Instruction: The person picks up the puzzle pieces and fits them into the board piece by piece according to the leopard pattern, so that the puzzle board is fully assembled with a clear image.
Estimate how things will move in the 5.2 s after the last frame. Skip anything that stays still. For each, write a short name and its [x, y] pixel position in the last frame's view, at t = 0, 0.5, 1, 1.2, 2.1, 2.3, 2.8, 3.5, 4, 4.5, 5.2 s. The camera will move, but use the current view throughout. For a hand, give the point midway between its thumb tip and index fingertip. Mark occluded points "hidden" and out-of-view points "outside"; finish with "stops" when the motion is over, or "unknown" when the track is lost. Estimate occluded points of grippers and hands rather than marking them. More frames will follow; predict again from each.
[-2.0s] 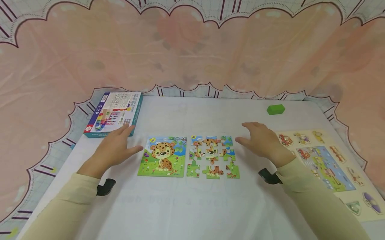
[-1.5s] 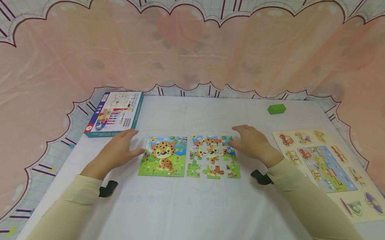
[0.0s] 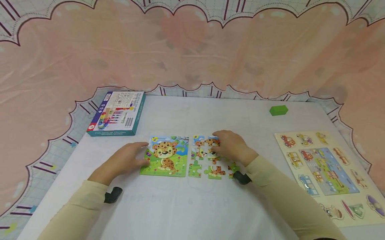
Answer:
puzzle piece with yellow bird and blue sky: [199, 140] [199, 140] [199, 140] [199, 140] [198, 140] [198, 140] [198, 139] [198, 139] [197, 136] [189, 137] [186, 138]
left hand: [146, 154] [145, 158] [145, 163] [144, 163] [145, 163] [145, 163] stops
right hand: [208, 141] [204, 140] [202, 140] [200, 139] [197, 139] [197, 138] [197, 138] [196, 138] [195, 135] [189, 135] [184, 136]

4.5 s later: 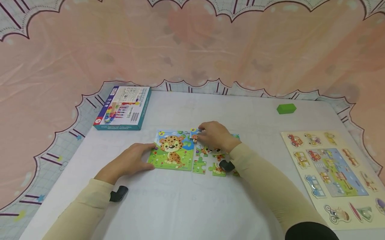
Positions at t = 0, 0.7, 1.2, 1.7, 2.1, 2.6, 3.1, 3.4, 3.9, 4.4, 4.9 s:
puzzle piece with yellow bird and blue sky: [194, 134] [191, 135] [184, 136] [177, 136] [174, 137] [170, 137] [167, 137] stops
right hand: [194, 132] [190, 133] [184, 136] [180, 137] [176, 137] [171, 137] [168, 136] stops

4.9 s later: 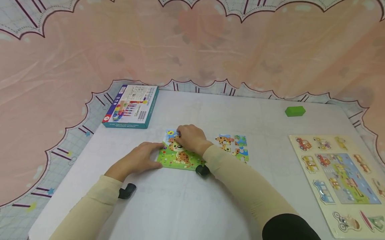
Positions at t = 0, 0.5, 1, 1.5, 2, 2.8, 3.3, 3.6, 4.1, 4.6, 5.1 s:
right hand: [173, 135] [173, 135] [173, 135] [173, 135] [182, 134] [184, 136] unknown

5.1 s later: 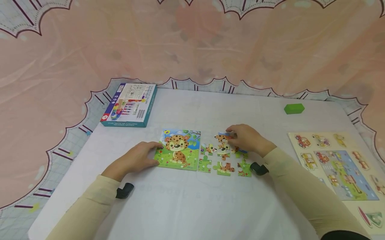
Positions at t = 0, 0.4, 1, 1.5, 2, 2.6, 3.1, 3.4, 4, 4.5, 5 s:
puzzle piece with leopard forehead: [223, 138] [223, 138] [223, 138] [221, 136] [216, 134] [206, 134] [198, 136] [192, 136] [187, 136] [184, 137] [181, 136]
right hand: [223, 136] [223, 136] [223, 136] [222, 135] [217, 133] [207, 133] [199, 133] [195, 134] [189, 136] [186, 136] [184, 136]

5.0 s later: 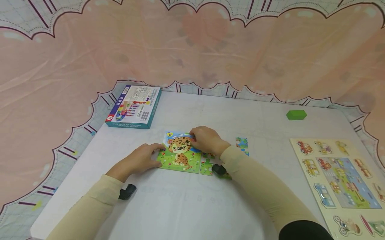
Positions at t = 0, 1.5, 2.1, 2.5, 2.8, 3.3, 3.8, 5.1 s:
right hand: [187, 138] [183, 139] [181, 139] [181, 140] [181, 139] [181, 139] [183, 138] [200, 133]

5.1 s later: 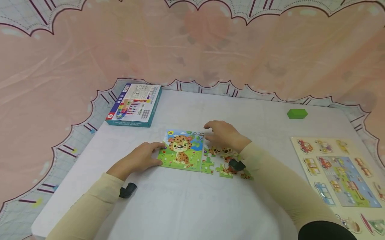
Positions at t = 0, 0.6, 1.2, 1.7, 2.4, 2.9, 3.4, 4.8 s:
right hand: [200, 132] [217, 134] [233, 138] [239, 141] stops

